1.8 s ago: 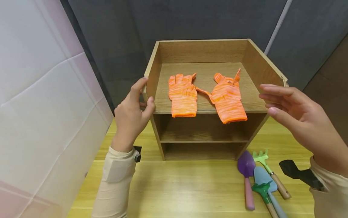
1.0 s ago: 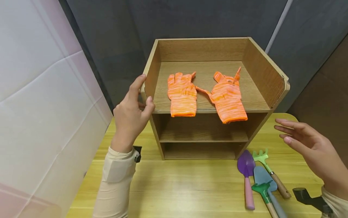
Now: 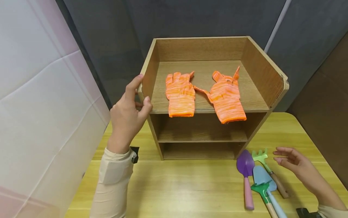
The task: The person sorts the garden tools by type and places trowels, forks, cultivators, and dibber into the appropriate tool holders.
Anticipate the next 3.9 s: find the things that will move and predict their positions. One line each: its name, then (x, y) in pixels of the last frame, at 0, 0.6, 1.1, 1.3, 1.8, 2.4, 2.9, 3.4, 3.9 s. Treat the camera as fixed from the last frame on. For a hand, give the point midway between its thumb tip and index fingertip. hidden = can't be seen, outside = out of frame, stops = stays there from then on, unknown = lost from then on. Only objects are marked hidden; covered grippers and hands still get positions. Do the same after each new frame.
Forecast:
right hand: (268, 154) (265, 161) (263, 166) (262, 167) stops

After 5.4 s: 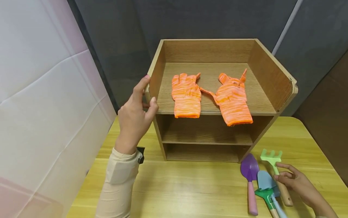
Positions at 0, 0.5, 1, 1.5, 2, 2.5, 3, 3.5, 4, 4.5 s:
light green hand rake with wooden handle: (278, 176) (276, 177) (271, 179) (267, 181) (261, 179) (252, 170) (238, 161) (223, 151) (209, 145) (201, 141)
right hand: (266, 169) (266, 170) (260, 172) (255, 173) (249, 172) (240, 164) (224, 156) (210, 146) (198, 140) (190, 137)

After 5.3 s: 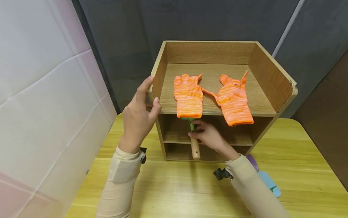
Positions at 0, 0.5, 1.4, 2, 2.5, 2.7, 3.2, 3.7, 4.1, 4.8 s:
light green hand rake with wooden handle: (193, 133) (190, 130) (187, 129) stops
right hand: (182, 127) (180, 123) (178, 127) (177, 127) (177, 128) (177, 127) (180, 124) (187, 128) (198, 135) (222, 141)

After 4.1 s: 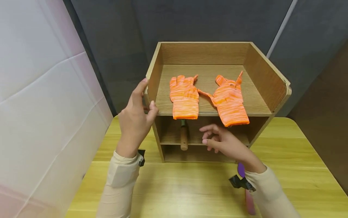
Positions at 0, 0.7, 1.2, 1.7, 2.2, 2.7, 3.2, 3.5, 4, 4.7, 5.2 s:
right hand: (195, 136) (219, 141) (244, 153) (256, 167) (260, 179) (263, 188) (266, 198) (265, 200) stops

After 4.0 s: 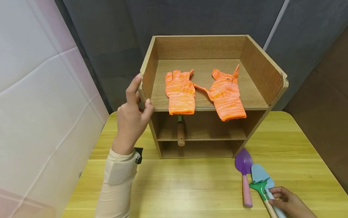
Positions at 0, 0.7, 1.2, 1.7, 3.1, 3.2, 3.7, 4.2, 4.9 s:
light blue trowel: (266, 188) (266, 188) (268, 189) (268, 189) (281, 190) (282, 190) (285, 189) (289, 183) (286, 179)
right hand: (260, 194) (260, 195) (260, 194) (260, 193) (271, 197) (272, 197) (276, 195) (281, 188) (279, 183)

